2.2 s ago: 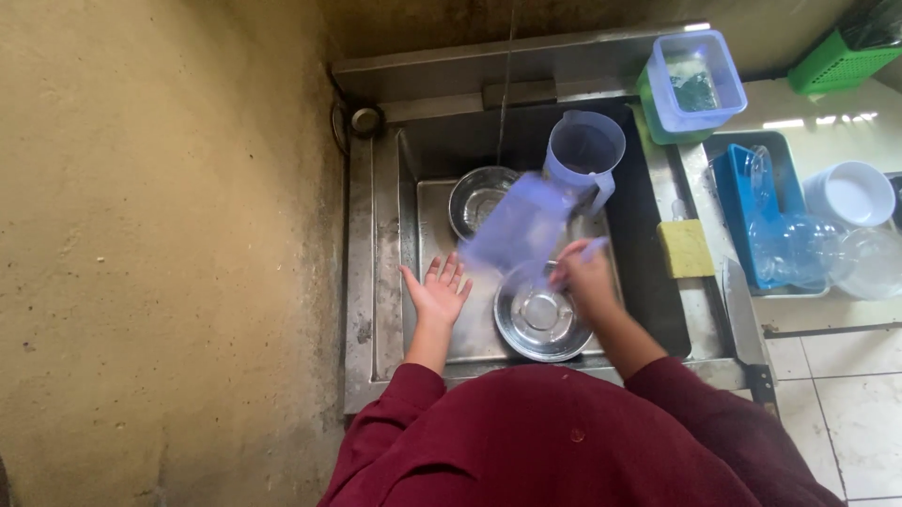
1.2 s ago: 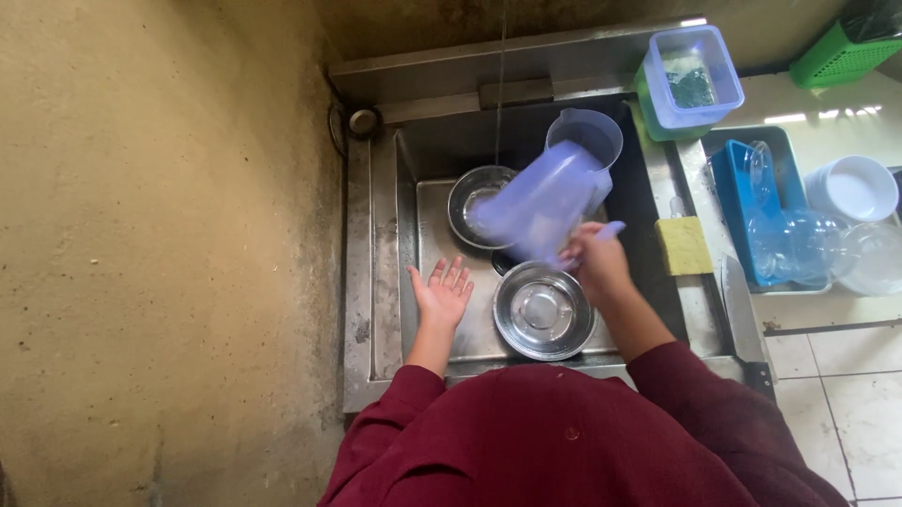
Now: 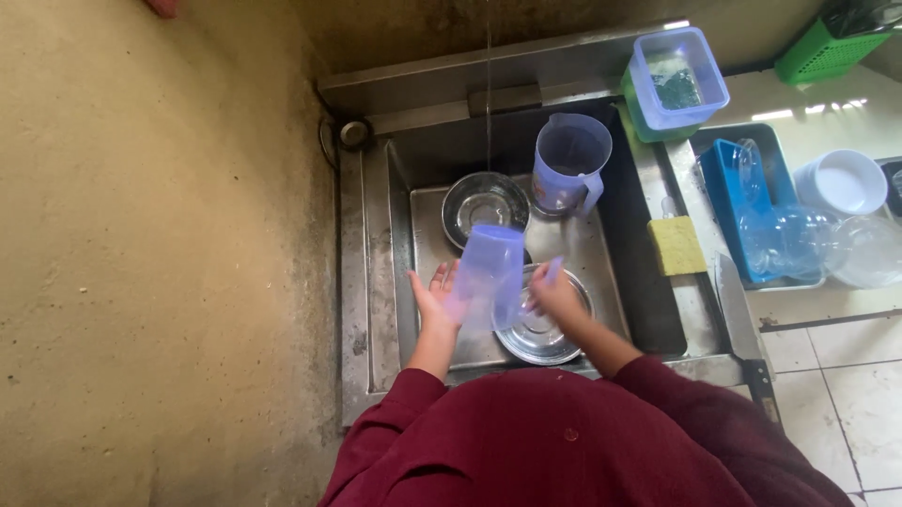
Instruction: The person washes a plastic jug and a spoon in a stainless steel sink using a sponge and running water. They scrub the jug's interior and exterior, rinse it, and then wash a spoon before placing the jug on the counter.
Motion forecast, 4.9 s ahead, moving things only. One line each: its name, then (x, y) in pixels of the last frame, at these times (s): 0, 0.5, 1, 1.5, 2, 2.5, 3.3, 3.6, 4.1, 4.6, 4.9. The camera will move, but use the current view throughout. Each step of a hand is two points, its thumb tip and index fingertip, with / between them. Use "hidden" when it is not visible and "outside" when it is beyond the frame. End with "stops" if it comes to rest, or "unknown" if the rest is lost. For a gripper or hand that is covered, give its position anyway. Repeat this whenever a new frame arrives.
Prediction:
translucent pale purple plastic jug: (489, 275) (485, 275) (491, 273) (497, 280) (491, 281) (487, 278) (496, 269) (540, 232) (549, 217) (534, 218) (488, 270)
left hand: (407, 270)/(439, 268) (405, 270)/(442, 263) (420, 261)/(464, 258) (410, 266)/(454, 257) (406, 268)/(449, 261) (399, 269)/(441, 259) (395, 271)/(437, 256) (396, 269)/(439, 253) (395, 268)/(439, 251) (396, 269)/(446, 253) (397, 273)/(454, 260)
right hand: (540, 280)/(543, 274) (534, 276)/(538, 267) (540, 273)/(542, 260) (542, 287)/(540, 267) (536, 284)/(534, 268) (533, 282)/(529, 266) (528, 279)/(524, 273) (533, 274)/(528, 265) (540, 261)/(539, 254) (536, 254)/(534, 251) (529, 283)/(528, 270)

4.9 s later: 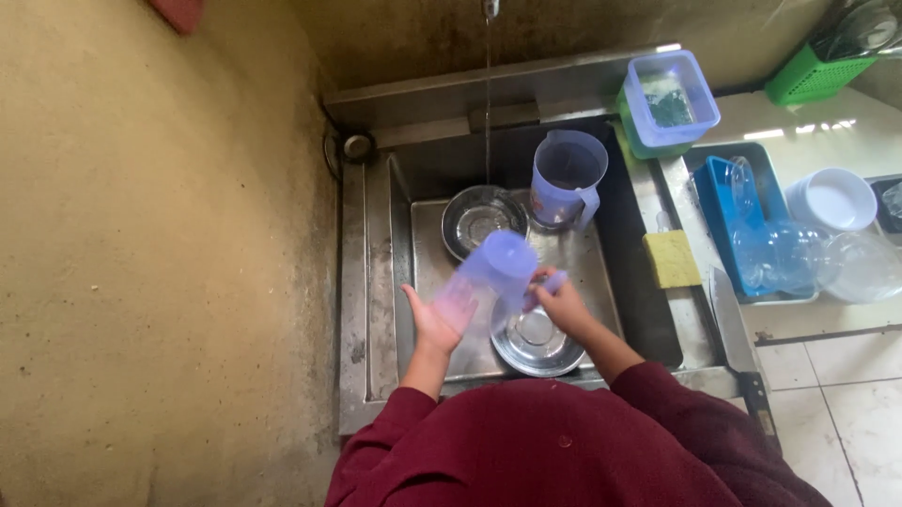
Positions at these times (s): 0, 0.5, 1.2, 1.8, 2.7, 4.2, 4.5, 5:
translucent pale purple plastic jug: (489, 280) (488, 283) (499, 256) (490, 288) (490, 285) (486, 289) (478, 292) (486, 285)

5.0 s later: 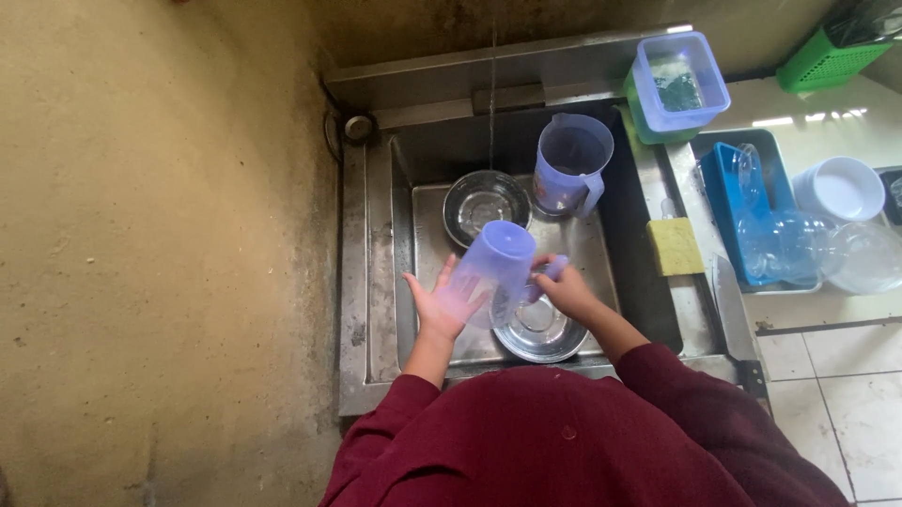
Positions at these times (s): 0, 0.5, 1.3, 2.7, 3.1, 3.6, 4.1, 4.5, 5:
translucent pale purple plastic jug: (489, 273) (488, 275) (516, 235) (509, 243) (482, 276) (476, 299) (524, 294) (584, 278) (649, 274)
left hand: (402, 272)/(450, 256) (403, 271)/(454, 254) (401, 269)/(451, 253) (400, 269)/(447, 255) (436, 271)/(462, 277) (448, 279)/(470, 288) (485, 280)/(488, 260) (585, 339)/(553, 241) (667, 318)/(619, 232)
right hand: (532, 277)/(529, 265) (527, 282)/(527, 269) (531, 274)/(528, 263) (531, 275)/(527, 264) (524, 283)/(522, 274) (520, 348)/(519, 336) (593, 328)/(574, 308) (620, 334)/(625, 329) (691, 330)/(697, 327)

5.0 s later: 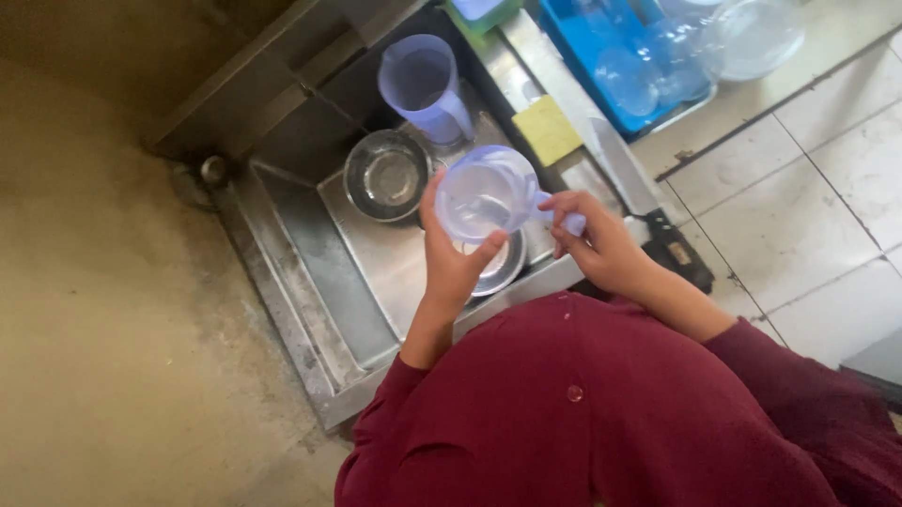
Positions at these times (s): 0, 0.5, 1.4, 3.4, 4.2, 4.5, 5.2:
translucent pale purple plastic jug: (486, 197) (847, 47) outside hidden outside outside outside
kitchen knife with black handle: (645, 208) (645, 208) (608, 163) (527, 182) stops
left hand: (509, 238)/(438, 173) (652, 245)/(672, 187) (637, 202)/(659, 205) (628, 227)/(645, 172) (643, 236)/(661, 179) (647, 242)/(657, 186) (863, 60)/outside
right hand: (557, 226)/(559, 222) (836, 136)/(852, 127) outside outside outside outside outside

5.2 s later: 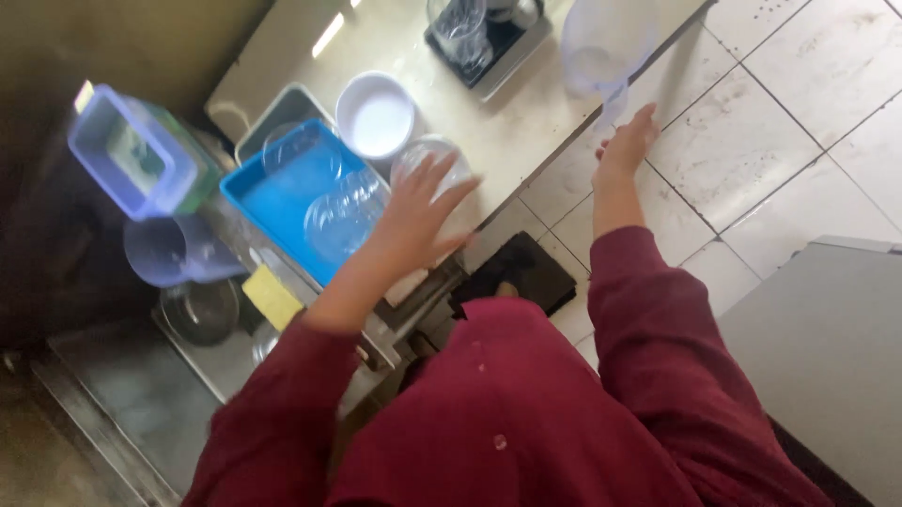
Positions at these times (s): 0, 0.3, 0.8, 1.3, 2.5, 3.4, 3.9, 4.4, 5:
translucent pale purple plastic jug: (610, 42) (608, 48) outside outside outside hidden hidden hidden hidden
purple plastic jug with printed side: (176, 251) (176, 251) (176, 251) (176, 251) (176, 251) (176, 251) (176, 251) (176, 251) (198, 266)
left hand: (472, 239)/(481, 178) (547, 133)/(581, 67) (526, 181)/(541, 130) (512, 187)/(532, 129) (514, 174)/(532, 131) (130, 425)/(124, 421) (131, 460)/(130, 452) (167, 447)/(169, 439) (180, 436)/(185, 426)
right hand: (658, 102)/(650, 122) (588, 105)/(628, 97) (656, 32)/(682, 26) outside (721, 90)/(740, 95) (312, 294)/(306, 273) (255, 337)/(248, 324) (231, 302)/(224, 284) (246, 266)/(250, 266)

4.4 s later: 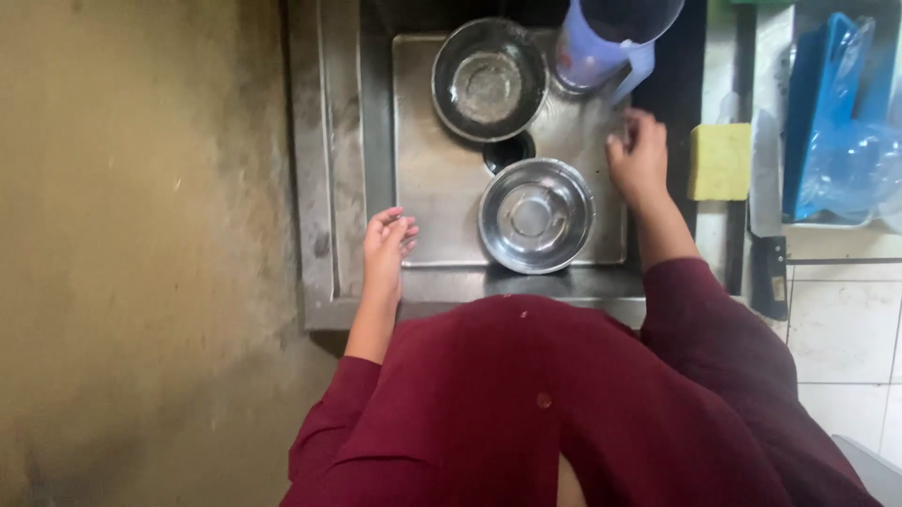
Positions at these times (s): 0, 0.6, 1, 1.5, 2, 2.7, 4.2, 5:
purple plastic jug with printed side: (615, 38) (591, 59) (553, 102) (418, 210) stops
white plastic spoon: hidden (591, 74) (539, 120) (483, 178) (426, 237) (522, 139) (612, 156) (585, 142)
yellow sponge: (720, 162) (720, 162) (720, 162) (720, 162) (720, 144) (438, 348) (789, 77) (699, 77)
left hand: (405, 221)/(399, 212) (430, 221)/(429, 214) (488, 218)/(483, 204) (454, 222)/(452, 231) (389, 230)/(386, 225) (458, 226)/(467, 212) (572, 218)/(577, 207) (559, 194)/(559, 197)
right hand: (613, 137)/(628, 114) (615, 109)/(613, 111) (607, 138)/(613, 142) (463, 216)/(467, 217) (675, 162)/(733, 122) (442, 254)/(428, 207) (733, 2)/(652, 36) (679, 14)/(600, 52)

